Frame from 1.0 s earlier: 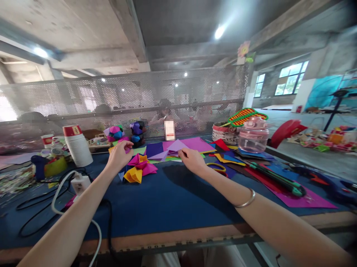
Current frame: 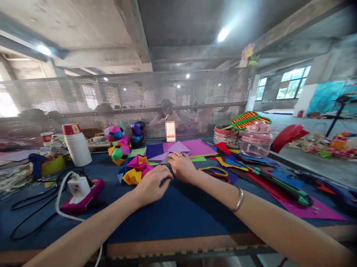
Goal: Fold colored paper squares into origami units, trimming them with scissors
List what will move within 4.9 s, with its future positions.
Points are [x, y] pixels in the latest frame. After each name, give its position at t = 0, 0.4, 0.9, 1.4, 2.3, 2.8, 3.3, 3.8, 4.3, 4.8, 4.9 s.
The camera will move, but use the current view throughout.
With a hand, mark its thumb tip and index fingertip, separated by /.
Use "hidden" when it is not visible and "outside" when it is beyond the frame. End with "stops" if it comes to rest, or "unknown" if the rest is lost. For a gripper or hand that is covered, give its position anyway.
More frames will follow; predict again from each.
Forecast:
lavender folded paper square: [160, 157] [157, 154] [166, 164] [167, 170] [163, 169] [169, 170] [170, 175] [170, 179] [171, 180] [172, 182] [173, 183]
left hand: [170, 179]/[173, 181] [173, 181]/[172, 182] [160, 157]/[163, 158] [165, 163]/[167, 162] [163, 164]/[165, 164] [170, 170]/[171, 170] [171, 172]/[170, 175] [170, 171]/[170, 173] [171, 173]/[170, 174] [173, 175]/[172, 176] [174, 176]/[172, 178]
right hand: [168, 168]/[166, 161] [158, 163]/[156, 155] [176, 164]/[168, 159] [179, 163]/[171, 162] [175, 176]/[165, 175] [169, 173]/[173, 161] [167, 173]/[171, 173] [170, 168]/[170, 174] [171, 168]/[170, 172] [171, 168]/[172, 174] [172, 168]/[173, 174]

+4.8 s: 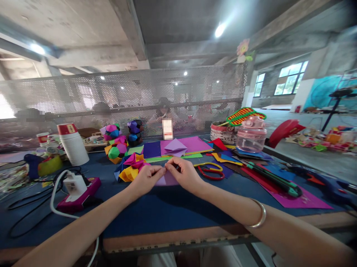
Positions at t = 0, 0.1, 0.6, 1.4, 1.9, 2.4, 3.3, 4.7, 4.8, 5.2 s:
lavender folded paper square: [167, 178] [167, 178] [167, 175] [166, 175] [167, 175] [167, 175] [167, 175] [168, 173] [168, 173] [169, 171]
left hand: [168, 171]/[168, 172] [169, 172]/[168, 174] [170, 176]/[170, 177] [171, 176]/[171, 178] [171, 177]/[172, 178] [171, 177]/[172, 178] [171, 177]/[171, 178] [171, 177]/[169, 184] [171, 177]/[168, 185] [170, 175]/[166, 185]
right hand: [166, 164]/[167, 170] [167, 165]/[168, 170] [169, 164]/[170, 167] [169, 164]/[170, 168] [170, 165]/[170, 168] [169, 164]/[170, 168] [169, 164]/[170, 168] [170, 163]/[170, 165] [171, 162]/[171, 164] [172, 161]/[172, 163]

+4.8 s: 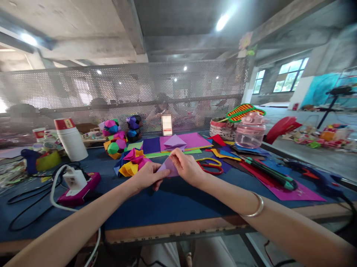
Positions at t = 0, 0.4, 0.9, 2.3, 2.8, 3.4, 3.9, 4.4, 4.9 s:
lavender folded paper square: [168, 168] [169, 166] [171, 162] [173, 158] [173, 156] [174, 156] [173, 158] [166, 174] [166, 176]
left hand: [171, 171]/[168, 179] [170, 170]/[166, 179] [169, 169]/[167, 176] [167, 163]/[168, 170] [166, 160]/[166, 164] [164, 158]/[165, 163] [167, 161]/[167, 158] [168, 165]/[166, 169] [170, 166]/[166, 173]
right hand: [171, 157]/[171, 159] [172, 156]/[172, 158] [175, 152]/[175, 155] [178, 149]/[178, 152] [180, 146]/[180, 150] [181, 145]/[181, 149] [179, 148]/[179, 152] [169, 160]/[169, 162] [169, 160]/[169, 163]

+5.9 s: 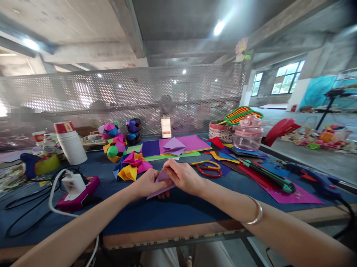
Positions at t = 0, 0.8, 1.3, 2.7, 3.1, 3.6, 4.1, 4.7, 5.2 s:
lavender folded paper square: [162, 183] [160, 169] [157, 162] [154, 161] [155, 161] [155, 161] [155, 161] [153, 161] [157, 165]
left hand: [174, 183]/[169, 191] [170, 176]/[164, 183] [166, 167]/[161, 174] [163, 164]/[160, 170] [163, 164]/[160, 170] [163, 163]/[160, 170] [160, 162]/[159, 169] [159, 162]/[157, 168] [163, 167]/[161, 174]
right hand: [165, 170]/[164, 171] [162, 168]/[166, 165] [166, 162]/[168, 164] [172, 152]/[170, 158] [171, 153]/[169, 158] [172, 151]/[173, 161] [172, 151]/[181, 161] [171, 151]/[174, 159] [165, 161]/[170, 167]

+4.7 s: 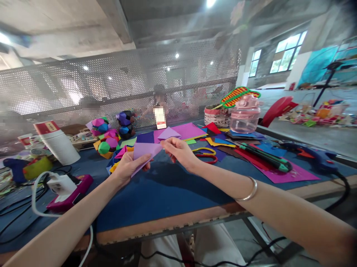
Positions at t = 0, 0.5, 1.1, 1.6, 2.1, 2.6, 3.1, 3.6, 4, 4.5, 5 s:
lavender folded paper square: [144, 154] [149, 157] [156, 179] [158, 181] stops
red and yellow scissors: [204, 155] [204, 155] [204, 155] [204, 155] [194, 154] [179, 153] [155, 167] [162, 163] [176, 153] [163, 160] [141, 175]
left hand: [151, 155]/[150, 160] [155, 159]/[154, 167] [156, 162]/[154, 159] [160, 176]/[164, 181] [159, 177]/[162, 182] [156, 182]/[163, 175] [153, 189]/[159, 158] [154, 189]/[158, 159] [153, 189]/[158, 159] [153, 189]/[158, 159] [152, 189]/[160, 165]
right hand: [161, 141]/[166, 149] [155, 152]/[162, 158] [161, 165]/[166, 165] [169, 163]/[169, 165] [204, 156]/[194, 154] [172, 151]/[173, 148] [151, 167]/[153, 162] [159, 166]/[159, 159] [170, 154]/[171, 151] [157, 161]/[162, 157] [136, 177]/[141, 172]

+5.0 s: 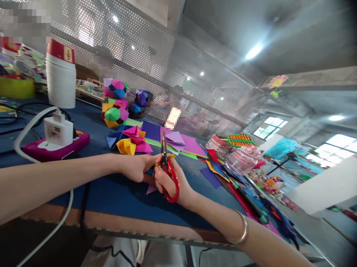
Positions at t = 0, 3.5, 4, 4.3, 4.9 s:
red and yellow scissors: [166, 171] hidden [190, 162] [171, 176] [170, 173]
left hand: [156, 186]/[173, 165] [156, 177]/[171, 169] stops

